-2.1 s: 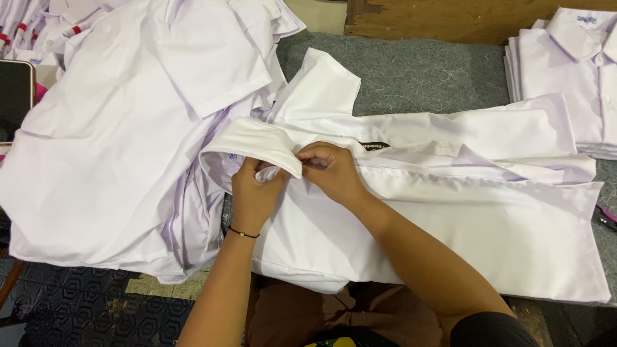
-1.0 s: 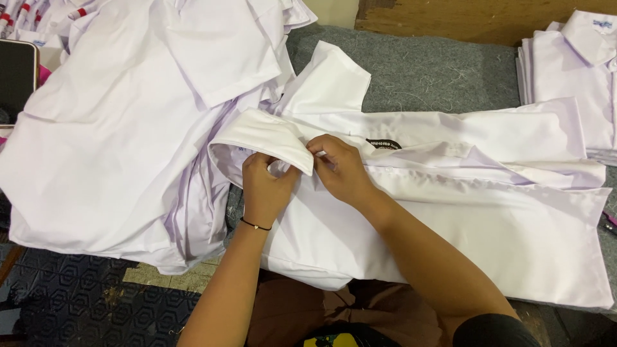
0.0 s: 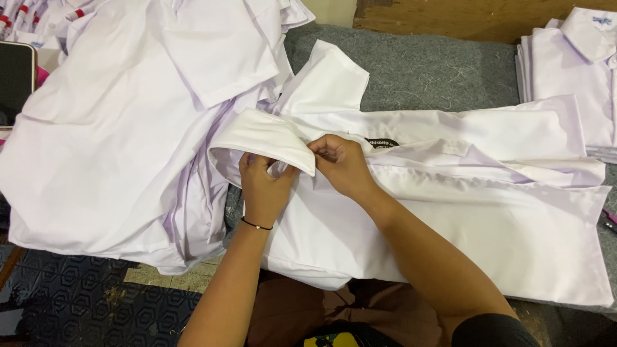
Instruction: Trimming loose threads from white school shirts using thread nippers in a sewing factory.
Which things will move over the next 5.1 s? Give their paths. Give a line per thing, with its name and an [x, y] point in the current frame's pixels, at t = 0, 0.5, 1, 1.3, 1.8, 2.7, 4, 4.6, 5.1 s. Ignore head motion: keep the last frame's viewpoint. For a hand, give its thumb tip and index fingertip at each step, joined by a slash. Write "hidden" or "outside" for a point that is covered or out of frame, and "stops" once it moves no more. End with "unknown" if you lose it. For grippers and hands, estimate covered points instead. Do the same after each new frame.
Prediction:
left hand: [296, 161]/[280, 152] [298, 161]/[284, 153] [294, 161]/[280, 154] [293, 161]/[282, 150] [311, 196]/[298, 183] [279, 167]/[290, 159] [288, 157]/[297, 155] [291, 155]/[296, 152] [290, 156]/[295, 160]

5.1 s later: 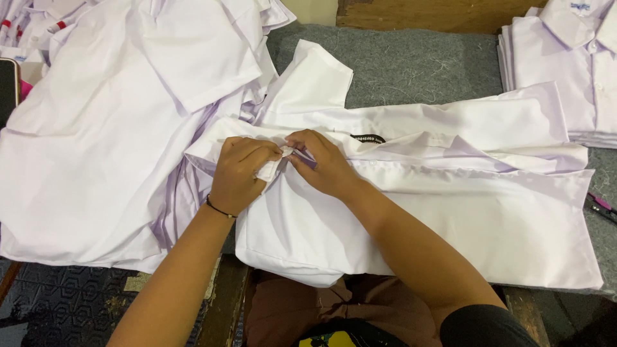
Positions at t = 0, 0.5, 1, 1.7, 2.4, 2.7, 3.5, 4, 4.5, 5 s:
left hand: [274, 156]/[279, 160] [274, 160]/[277, 162] [272, 162]/[277, 164] [245, 158]/[255, 151] [223, 161]/[216, 152] [223, 164]/[207, 138] [322, 158]/[325, 153] [320, 155]/[321, 156] [319, 158]/[319, 158] [318, 160]/[321, 160]
right hand: [290, 155]/[290, 146] [291, 154]/[286, 150] [288, 162]/[285, 152] [288, 158]/[285, 146] [350, 156]/[349, 153] [350, 161]/[348, 153] [329, 165]/[330, 157] [328, 164]/[332, 164] stops

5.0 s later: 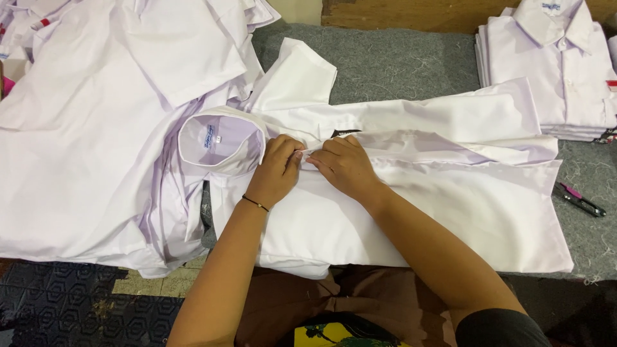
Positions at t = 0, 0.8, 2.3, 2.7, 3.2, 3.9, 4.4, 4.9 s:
left hand: [301, 153]/[304, 154] [308, 161]/[304, 153] [308, 156]/[306, 153] [309, 157]/[305, 152] [308, 158]/[300, 157] [307, 158]/[301, 167] [303, 159]/[302, 163] [288, 169]/[290, 162]
right hand: [310, 159]/[314, 159] [314, 157]/[314, 155] [313, 158]/[314, 154] [314, 158]/[316, 153] [313, 160]/[316, 158] [316, 158]/[320, 160] [315, 158]/[318, 160] [366, 158]/[369, 155]

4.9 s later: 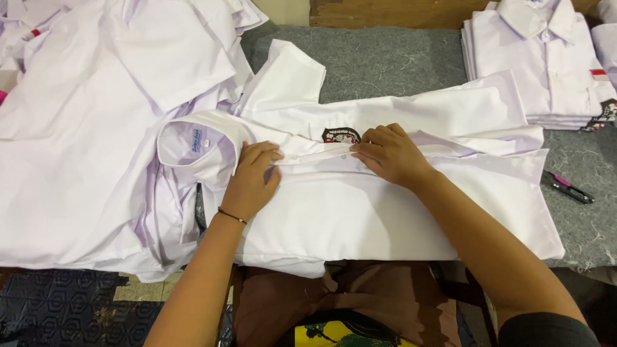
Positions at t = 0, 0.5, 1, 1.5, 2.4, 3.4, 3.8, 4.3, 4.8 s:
white short-sleeved school shirt: [362, 172] [361, 171] [362, 160] [358, 157] [358, 154] [360, 154] [361, 160] [363, 164] [369, 167]
left hand: [279, 167]/[280, 161] [347, 145]/[349, 140] [352, 143]/[351, 143] [350, 142]/[352, 145] [351, 142]/[350, 139] [355, 146]/[350, 140] [339, 155]/[335, 140] [294, 166]/[296, 140] [374, 160]/[380, 138]
right hand: [355, 154]/[357, 151] [366, 144]/[368, 141] [354, 151]/[357, 147] [354, 149]/[357, 149] [358, 145]/[359, 141] [360, 142]/[362, 145] [391, 141]/[391, 129] [440, 145]/[441, 151] [420, 168]/[424, 171]

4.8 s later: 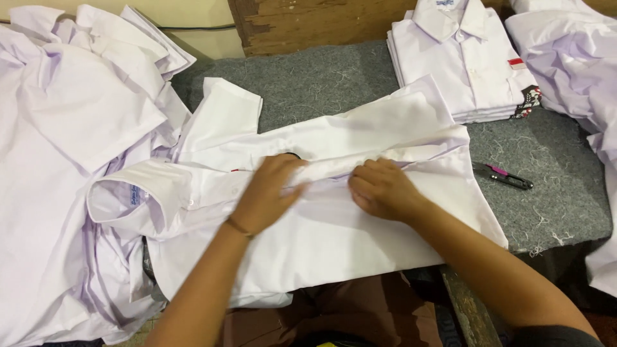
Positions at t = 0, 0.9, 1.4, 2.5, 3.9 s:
white short-sleeved school shirt: [303, 193] [302, 183] stops
left hand: [306, 186]/[307, 163] [329, 160]/[332, 160] [328, 159]/[331, 162] [336, 171]/[334, 160] [338, 164]/[336, 165]
right hand: [353, 186]/[356, 188] [339, 171]/[341, 165] [338, 165]/[341, 162] [339, 162]/[343, 162] [345, 154]/[343, 160]

